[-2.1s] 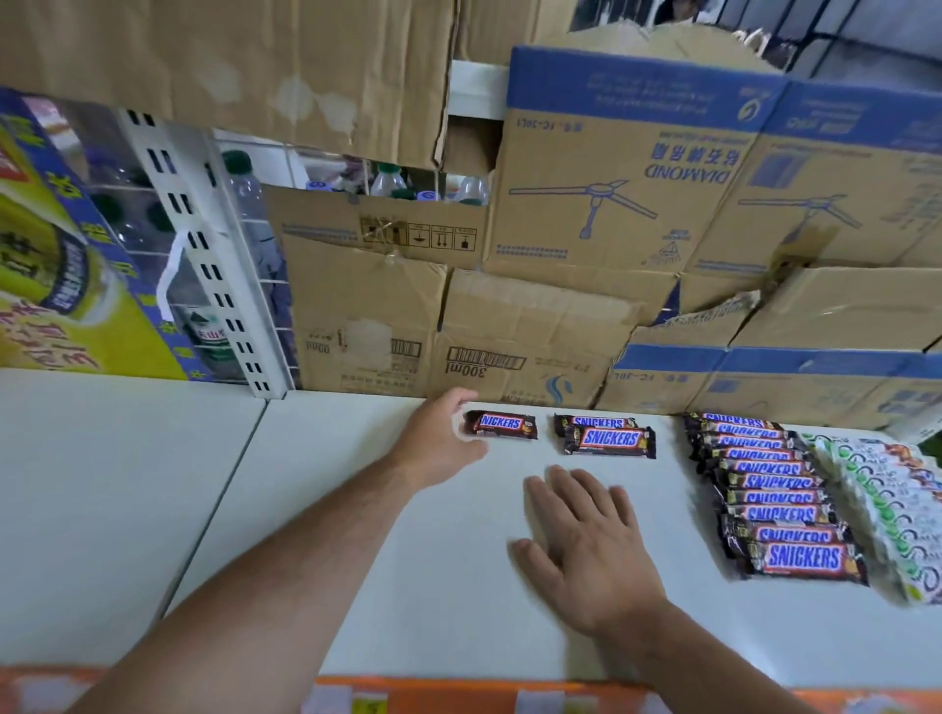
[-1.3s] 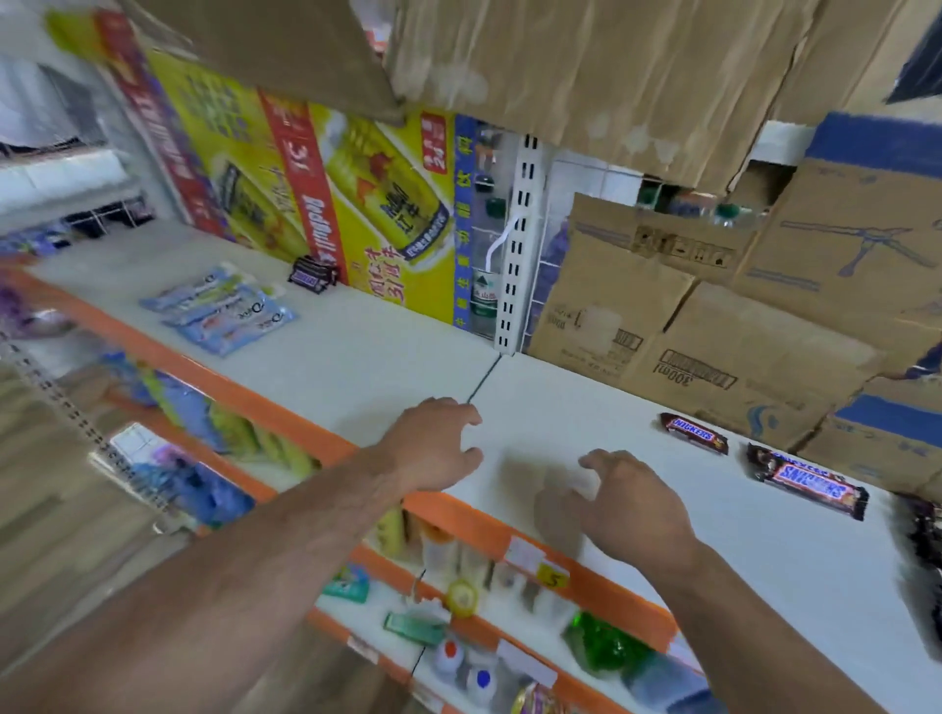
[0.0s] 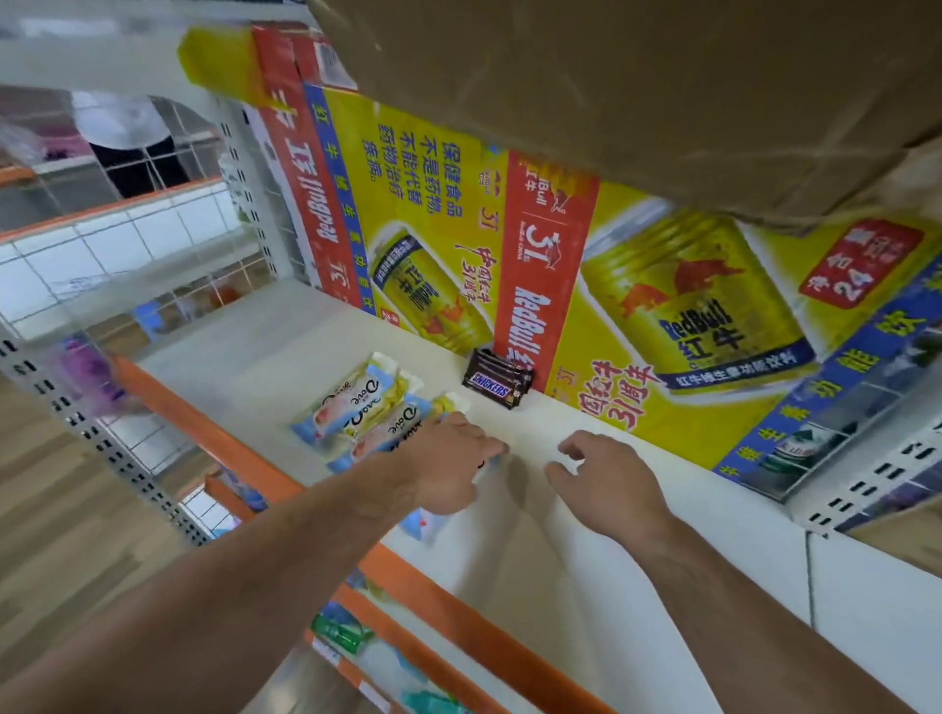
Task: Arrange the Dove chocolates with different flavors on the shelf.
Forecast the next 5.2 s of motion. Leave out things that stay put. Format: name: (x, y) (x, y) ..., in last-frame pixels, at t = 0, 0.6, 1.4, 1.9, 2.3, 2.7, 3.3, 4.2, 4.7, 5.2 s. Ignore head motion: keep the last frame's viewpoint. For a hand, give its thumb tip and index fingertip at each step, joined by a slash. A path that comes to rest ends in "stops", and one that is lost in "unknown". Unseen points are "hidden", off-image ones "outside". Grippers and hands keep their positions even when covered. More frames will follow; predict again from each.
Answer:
blue and pink Dove bar: (430, 515) (405, 462) (408, 433) (537, 510) outside outside outside outside outside outside
small brown Snickers bar: (493, 387) (490, 384) (516, 410) (633, 517) outside outside outside outside outside outside
left hand: (475, 486)/(506, 444) (463, 430)/(481, 408) (449, 423)/(463, 415) (530, 472)/(539, 460) (708, 696)/(726, 671) outside (910, 648)/(930, 633) (888, 630)/(909, 618) (883, 623)/(902, 612) outside
right hand: (548, 459)/(558, 442) (508, 394)/(525, 390) (522, 419)/(531, 411) (644, 546)/(642, 541) outside outside outside outside outside outside

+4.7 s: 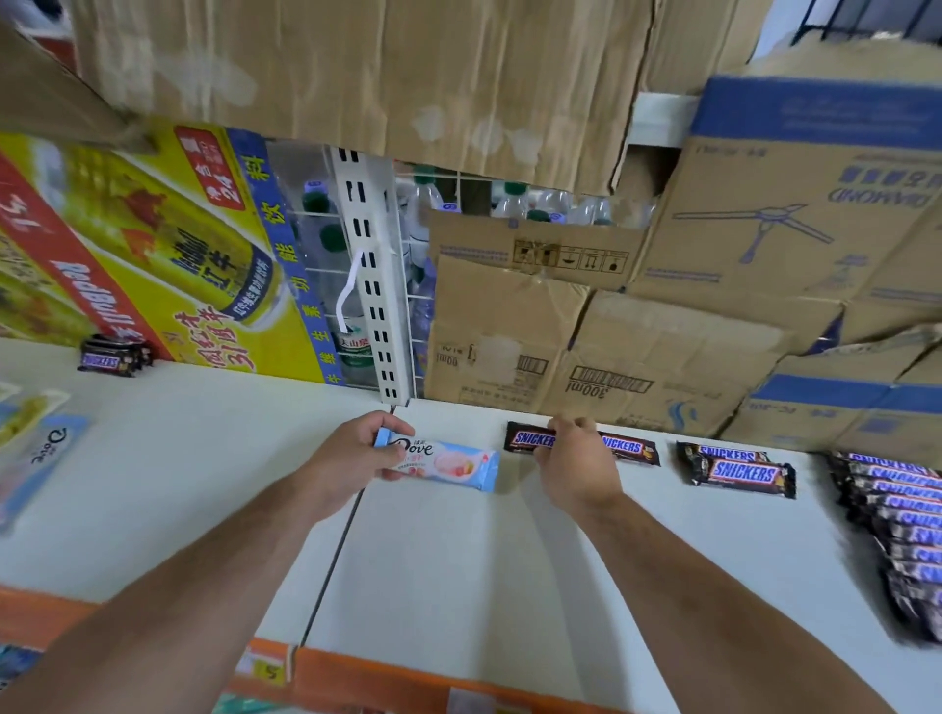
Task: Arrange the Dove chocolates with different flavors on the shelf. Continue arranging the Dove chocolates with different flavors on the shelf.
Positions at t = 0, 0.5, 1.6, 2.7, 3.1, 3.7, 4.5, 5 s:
blue and pink Dove bar: (437, 459) (496, 449) (486, 439) (480, 432) stops
small brown Snickers bar: (539, 440) (632, 476) (627, 462) stops
left hand: (402, 455)/(409, 441) (461, 445)/(469, 431) (458, 437)/(451, 411) (374, 514)/(374, 487) (191, 571)/(194, 528) outside (31, 464)/(94, 414) (20, 464)/(55, 424)
right hand: (548, 447)/(551, 435) (652, 486)/(654, 461) (562, 522)/(560, 518) (559, 534)/(554, 522) (324, 571)/(330, 535) (20, 539)/(59, 504) (114, 372)/(119, 349) (122, 388)/(112, 378)

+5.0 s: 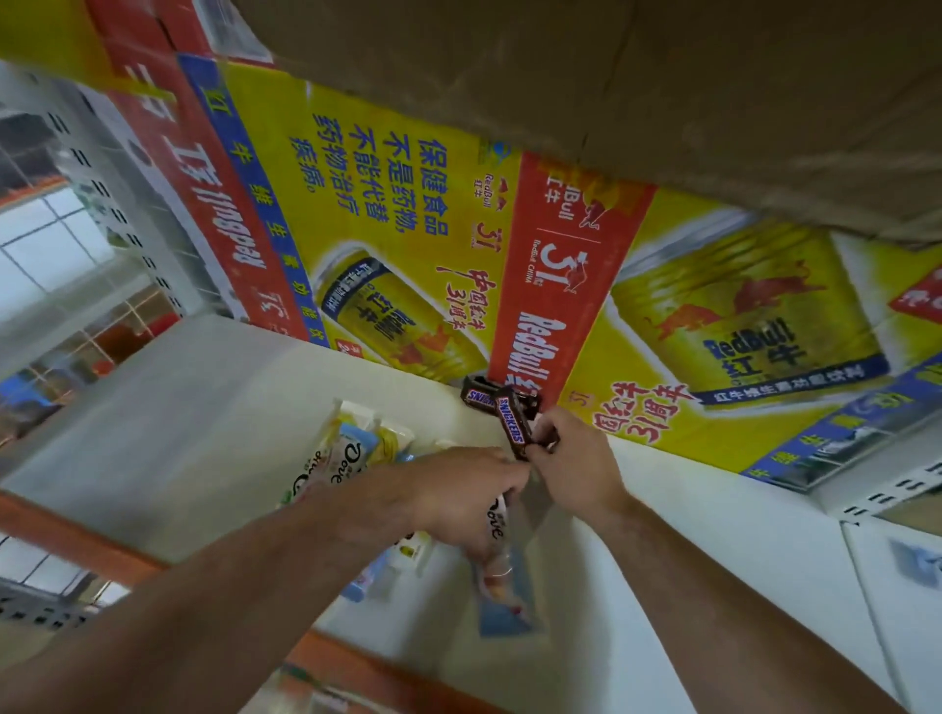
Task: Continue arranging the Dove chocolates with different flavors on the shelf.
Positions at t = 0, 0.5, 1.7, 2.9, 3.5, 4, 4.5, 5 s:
blue and pink Dove bar: (499, 559) (609, 631) outside outside outside outside outside outside
small brown Snickers bar: (514, 423) (668, 597) outside outside outside stops
left hand: (499, 554)/(513, 503) (570, 573)/(596, 580) outside outside outside outside outside outside
right hand: (533, 451)/(540, 444) (704, 633)/(673, 591) outside outside outside outside outside outside

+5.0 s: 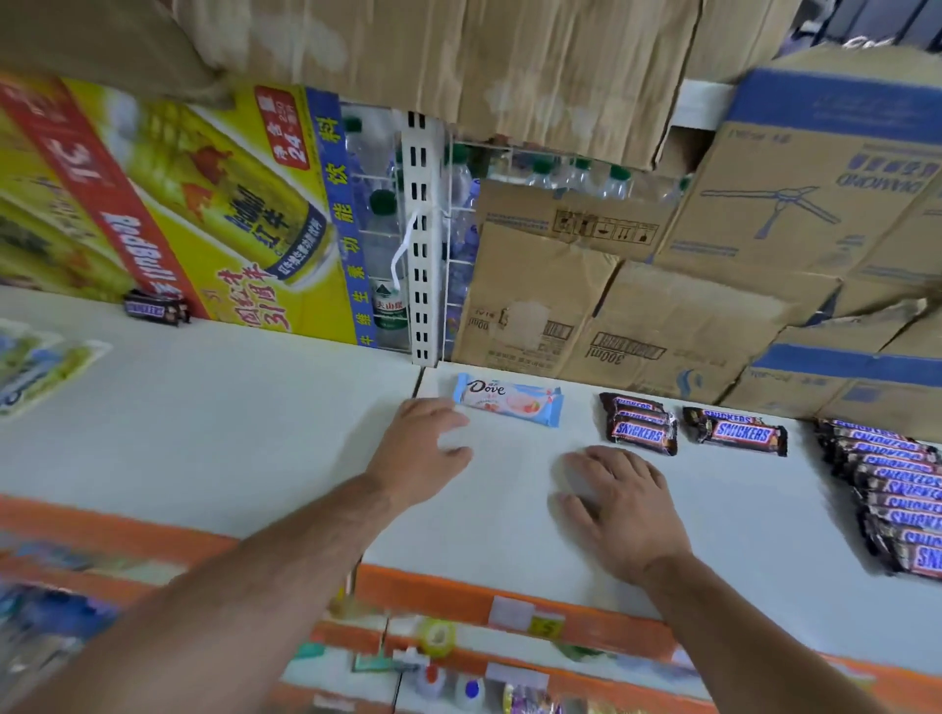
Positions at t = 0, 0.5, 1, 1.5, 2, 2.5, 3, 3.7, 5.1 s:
blue and pink Dove bar: hidden outside outside outside (14, 380) outside outside (107, 429) (540, 437)
small brown Snickers bar: (152, 311) (152, 311) (152, 311) (152, 311) (158, 308) (156, 313) (149, 359) (230, 452) (633, 486)
left hand: (470, 450)/(466, 418) (336, 494)/(338, 468) (37, 465)/(62, 445) outside (18, 371)/(28, 347) (22, 382)/(38, 358) (22, 376)/(23, 358) (108, 389)/(100, 385) (513, 415)/(520, 407)
right hand: (565, 498)/(566, 468) (493, 502)/(499, 471) (191, 471)/(211, 444) (105, 403)/(131, 381) (147, 317)/(168, 310) (149, 316)/(161, 299) (135, 356)/(138, 355) (227, 462)/(222, 461) (653, 496)/(645, 504)

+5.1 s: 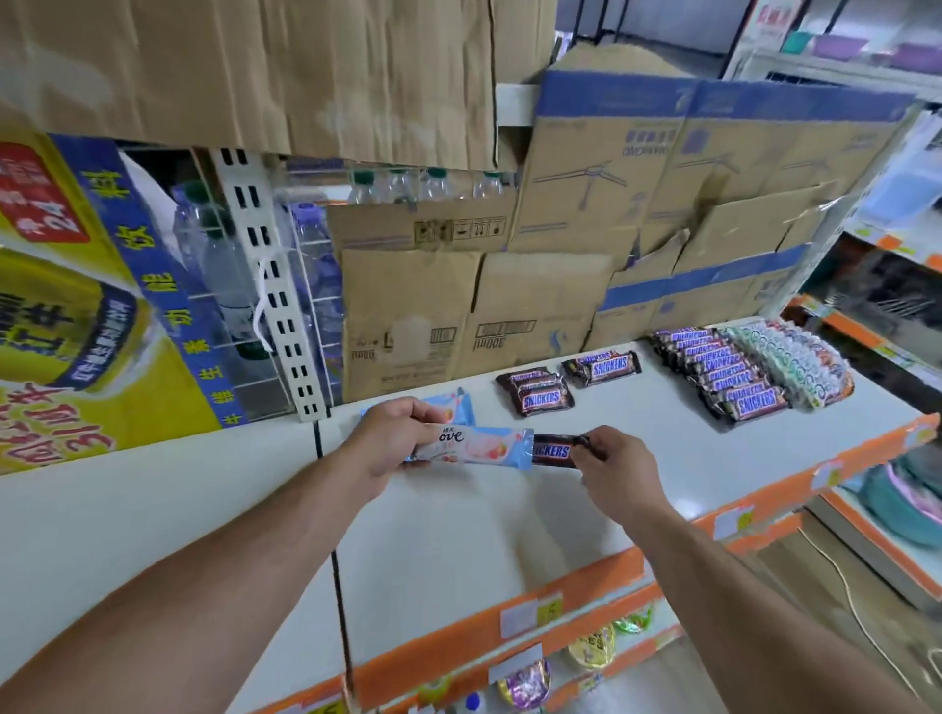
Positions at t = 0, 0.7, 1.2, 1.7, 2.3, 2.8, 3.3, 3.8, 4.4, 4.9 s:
blue and pink Dove bar: (471, 445) (482, 446) (477, 456) (432, 431) (423, 431) (413, 436) stops
small brown Snickers bar: (561, 450) (554, 410) stops
left hand: (437, 435)/(442, 424) (446, 446)/(452, 434) (440, 460)/(445, 447) (396, 427)/(403, 419) (413, 447)/(405, 421) (371, 501)/(341, 466) (212, 661)/(199, 628) outside outside outside
right hand: (580, 451)/(579, 462) (582, 401)/(581, 409) (582, 403)/(593, 412) (505, 474)/(515, 474) (510, 472)/(515, 472) (508, 476)/(515, 476) (364, 590)/(346, 578) outside outside outside

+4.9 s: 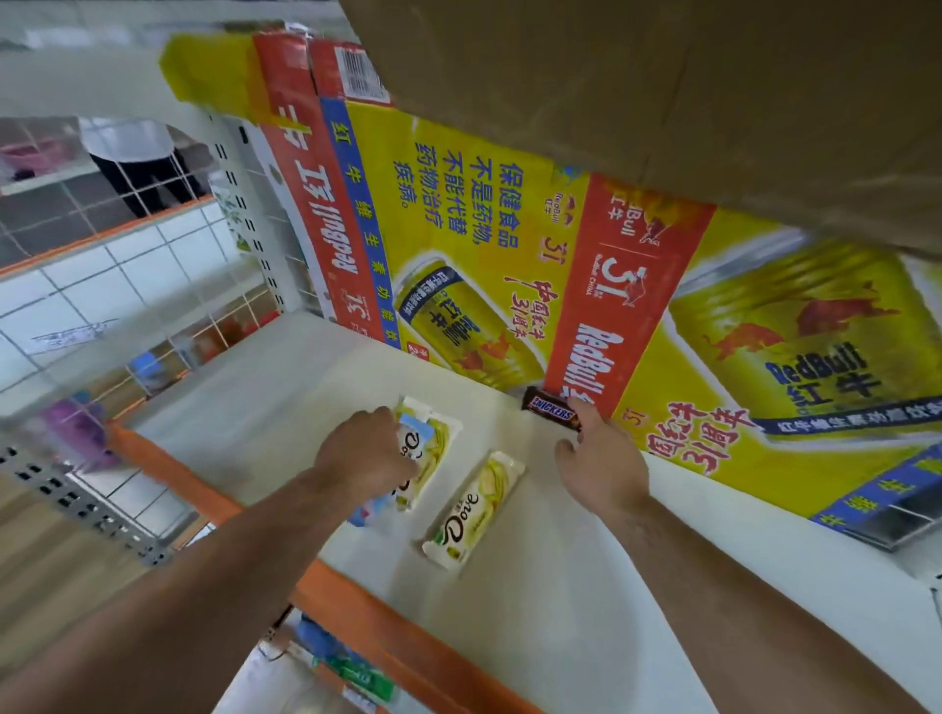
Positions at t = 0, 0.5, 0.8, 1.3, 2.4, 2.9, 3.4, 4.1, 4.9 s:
blue and pink Dove bar: (393, 464) (409, 452) (410, 451) (489, 534) outside outside outside outside outside
small brown Snickers bar: (553, 409) (540, 424) (542, 458) (617, 604) outside outside outside outside outside
left hand: (411, 465)/(387, 442) (430, 440)/(425, 425) (398, 457)/(426, 434) (471, 553)/(509, 503) outside outside outside outside outside
right hand: (564, 440)/(572, 395) (550, 437)/(554, 407) (553, 471)/(559, 462) (625, 646)/(623, 628) outside outside outside outside outside

